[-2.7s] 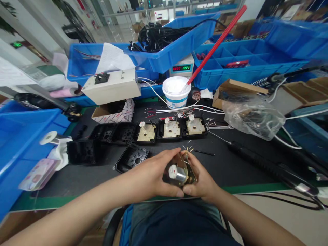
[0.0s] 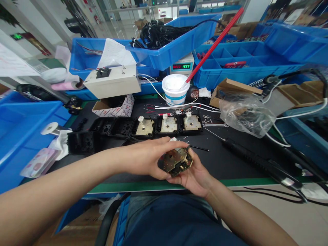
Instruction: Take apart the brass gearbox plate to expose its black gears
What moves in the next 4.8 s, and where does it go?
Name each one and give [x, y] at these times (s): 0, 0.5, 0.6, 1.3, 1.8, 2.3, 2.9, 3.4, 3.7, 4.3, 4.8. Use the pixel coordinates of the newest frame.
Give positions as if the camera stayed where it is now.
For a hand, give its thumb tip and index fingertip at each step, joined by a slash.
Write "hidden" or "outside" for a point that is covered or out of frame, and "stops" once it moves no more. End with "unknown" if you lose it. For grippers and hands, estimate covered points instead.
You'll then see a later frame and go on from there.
brass gearbox plate with black gears: [178, 164] [177, 165] [177, 164] [175, 153] [173, 157] [174, 166] [175, 165] [175, 163] [176, 164] [197, 155] [197, 163]
brass gearbox cover plate: [173, 160] [172, 160] [172, 159] [167, 148] [166, 154] [166, 164] [167, 162] [166, 161] [163, 161] [155, 153] [156, 150]
left hand: [167, 176]/[188, 145] [165, 177]/[188, 149] [164, 174]/[187, 148] [172, 165]/[180, 139] [164, 171]/[177, 139] [163, 175]/[179, 154] [164, 174]/[178, 152] [162, 175]/[176, 148] [161, 178]/[178, 149] [151, 151]/[161, 145] [152, 143]/[152, 139]
right hand: [187, 149]/[168, 154] [185, 151]/[168, 156] [184, 150]/[168, 153] [178, 157]/[176, 139] [178, 155]/[171, 147] [175, 169]/[168, 153] [176, 168]/[167, 152] [177, 167]/[168, 150] [180, 170]/[168, 153] [208, 153]/[188, 150] [212, 162]/[184, 160]

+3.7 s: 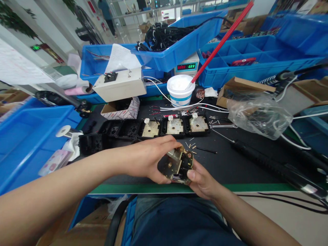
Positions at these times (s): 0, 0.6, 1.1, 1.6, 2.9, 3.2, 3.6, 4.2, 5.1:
brass gearbox plate with black gears: [183, 167] [206, 158] [205, 166] [205, 171] [159, 219] [157, 238] outside [146, 219] [151, 229]
brass gearbox cover plate: [171, 163] [162, 155] [163, 152] [158, 153] stops
left hand: [169, 181]/[185, 151] [158, 154]/[168, 147] [158, 145]/[158, 141] [152, 156]/[146, 145] outside/[150, 192] outside/[148, 203] outside/[146, 213] outside/[144, 192] [131, 243]/[153, 209]
right hand: [188, 174]/[175, 155] [217, 156]/[196, 152] [222, 166]/[192, 163] [222, 169]/[194, 162] outside/[168, 197] outside/[167, 213] outside/[175, 220] outside/[154, 228] outside/[160, 227]

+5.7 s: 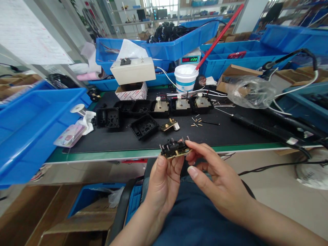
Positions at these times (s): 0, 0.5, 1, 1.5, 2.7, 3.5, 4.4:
brass gearbox plate with black gears: [175, 148] [175, 150] [176, 154] [174, 163] [175, 163] [174, 155] [176, 153]
left hand: [163, 154]/[175, 143] [162, 156]/[172, 146] [178, 168]/[164, 145] [190, 189]/[158, 154] [191, 186]/[160, 155] [189, 175]/[158, 154] [153, 145]/[170, 136]
right hand: [191, 170]/[186, 144] [192, 171]/[187, 145] [187, 171]/[187, 143] [188, 178]/[187, 150] [191, 178]/[189, 150] [192, 185]/[187, 145] [181, 170]/[186, 141]

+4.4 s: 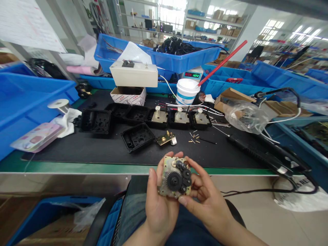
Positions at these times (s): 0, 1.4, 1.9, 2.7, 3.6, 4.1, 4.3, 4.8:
brass gearbox plate with black gears: [175, 178] [174, 189] [173, 190] [173, 189] [173, 185] stops
left hand: [150, 165]/[170, 155] [142, 181]/[169, 165] [143, 182]/[170, 165] [142, 179]/[170, 164] [144, 173]/[171, 162] [144, 175]/[171, 163] [144, 174]/[170, 162] [142, 175]/[168, 162]
right hand: [180, 200]/[187, 163] [183, 221]/[190, 176] [181, 222]/[189, 178] [181, 220]/[189, 178] [180, 214]/[190, 178] [179, 217]/[186, 173] [178, 214]/[188, 171] [179, 212]/[192, 184]

